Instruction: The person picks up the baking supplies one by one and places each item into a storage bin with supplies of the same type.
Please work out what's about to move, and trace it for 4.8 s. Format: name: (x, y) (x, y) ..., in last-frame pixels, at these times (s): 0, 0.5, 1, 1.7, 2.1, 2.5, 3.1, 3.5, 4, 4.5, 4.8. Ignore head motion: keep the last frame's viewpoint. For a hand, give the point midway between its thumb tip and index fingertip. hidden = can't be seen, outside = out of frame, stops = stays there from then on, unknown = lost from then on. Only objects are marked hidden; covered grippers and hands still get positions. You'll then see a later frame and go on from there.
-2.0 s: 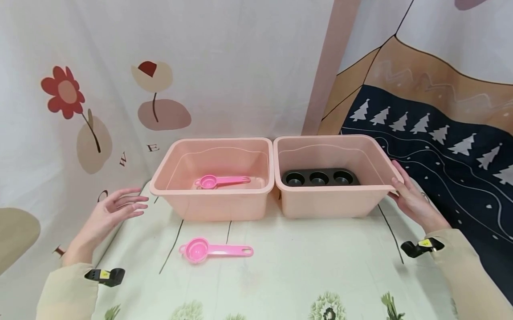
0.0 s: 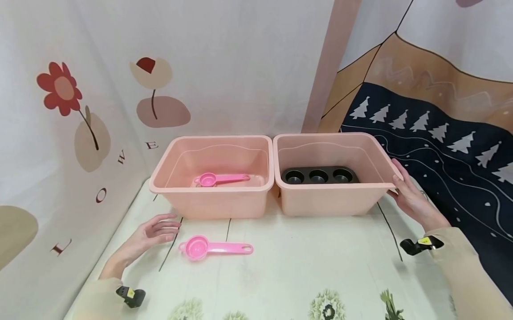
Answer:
pink plastic egg separator: (215, 247) (215, 247) (215, 247) (214, 247) (214, 247) (212, 245) (207, 241) (203, 238) (200, 235) (197, 231) (197, 229)
left hand: (166, 227) (176, 234) (188, 243) (192, 246) (192, 248) (191, 246) (184, 243) (179, 240) (175, 236) (171, 234) (170, 232)

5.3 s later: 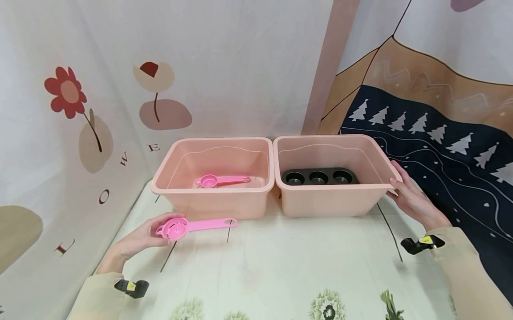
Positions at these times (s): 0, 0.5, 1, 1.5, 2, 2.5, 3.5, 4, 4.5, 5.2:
pink plastic egg separator: (196, 226) (195, 220) (197, 212) (198, 203) (198, 201) (198, 192) (208, 178) stops
left hand: (170, 229) (169, 223) (170, 216) (171, 207) (171, 204) (172, 195) (183, 179) (185, 173) stops

